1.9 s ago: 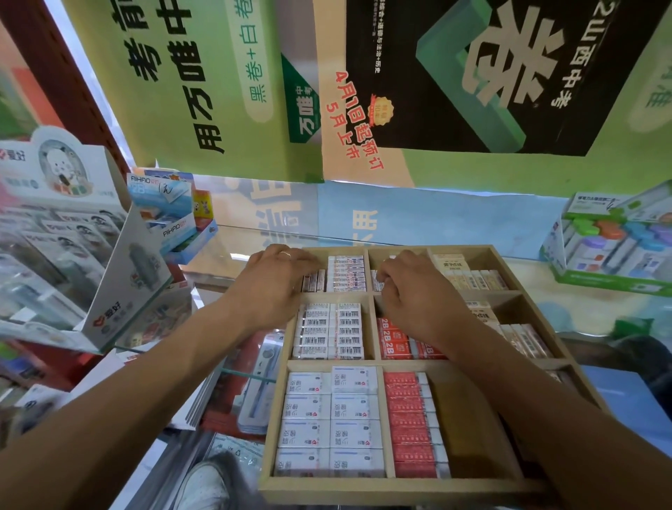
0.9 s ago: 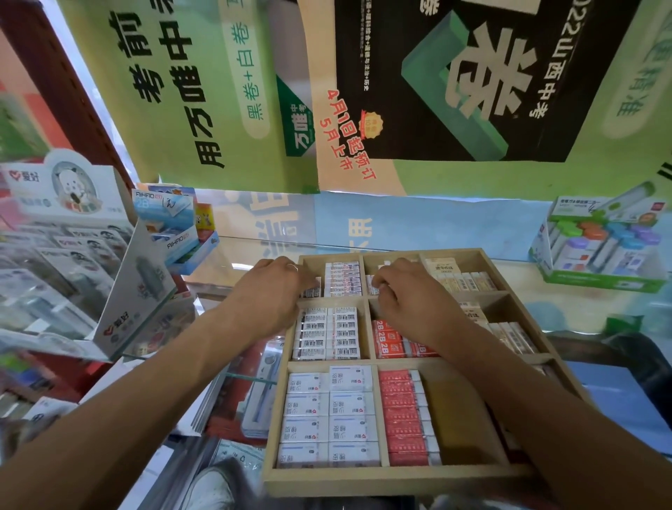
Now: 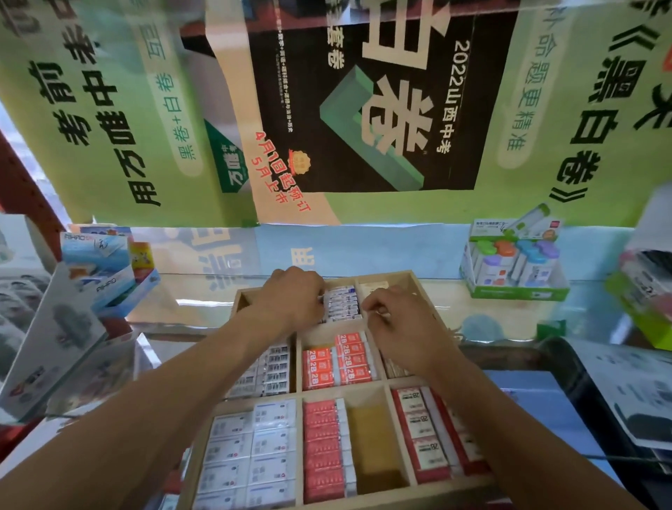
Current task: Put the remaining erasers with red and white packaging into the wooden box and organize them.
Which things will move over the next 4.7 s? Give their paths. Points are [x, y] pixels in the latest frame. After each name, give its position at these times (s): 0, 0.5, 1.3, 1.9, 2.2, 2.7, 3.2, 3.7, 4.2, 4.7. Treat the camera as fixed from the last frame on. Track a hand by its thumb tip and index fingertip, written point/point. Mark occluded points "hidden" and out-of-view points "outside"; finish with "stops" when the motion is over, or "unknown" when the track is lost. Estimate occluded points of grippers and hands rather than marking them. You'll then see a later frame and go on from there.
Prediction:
left hand: [315, 300]/[322, 307] [311, 309]/[329, 311] [291, 325]/[321, 303] [306, 302]/[323, 307] [317, 314]/[323, 303] [306, 316]/[315, 311] [306, 315]/[318, 306] [310, 309]/[317, 294] [287, 294]/[308, 290] [270, 313]/[288, 289]
right hand: [372, 309]/[360, 306] [370, 314]/[359, 308] [364, 315]/[356, 309] [363, 313]/[354, 307] [363, 314]/[355, 307] [361, 314]/[354, 310] [359, 314]/[353, 307] [362, 316]/[355, 309] [341, 301]/[335, 300] [307, 322]/[315, 318]

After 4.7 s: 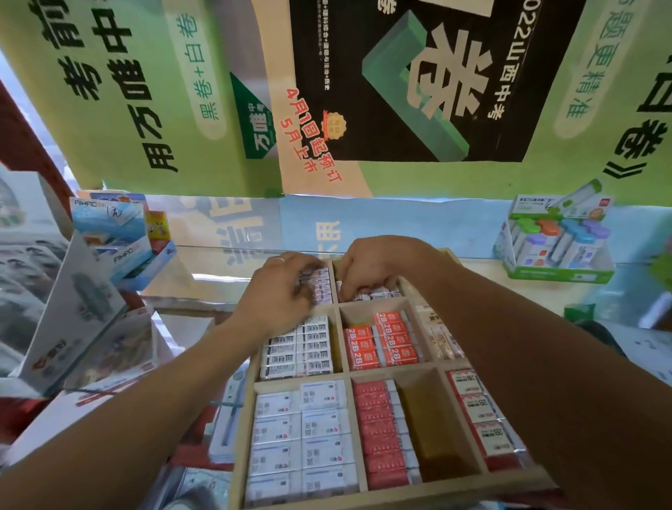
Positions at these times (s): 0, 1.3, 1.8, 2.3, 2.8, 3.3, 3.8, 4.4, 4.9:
left hand: [304, 288]/[320, 264] [304, 291]/[315, 274] [308, 286]/[323, 272] [390, 278]/[405, 272] stops
right hand: [343, 299]/[350, 295] [338, 299]/[352, 289] [377, 264]/[367, 262] [445, 252]/[439, 257] [438, 260]/[438, 271] [452, 264]/[445, 267] [465, 286]/[433, 279] [460, 282]/[432, 276] [447, 283]/[438, 276]

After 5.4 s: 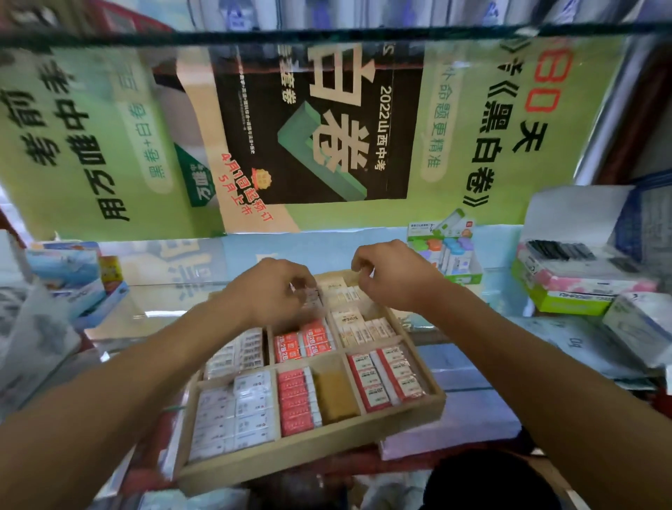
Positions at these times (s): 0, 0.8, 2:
wooden compartment box of erasers: [304, 349] [303, 351] [286, 324]
left hand: [301, 291]/[315, 289] [291, 471]/[294, 362] [227, 362]/[230, 330]
right hand: [365, 273]/[354, 271] [342, 437]/[354, 357] [336, 361]/[342, 328]

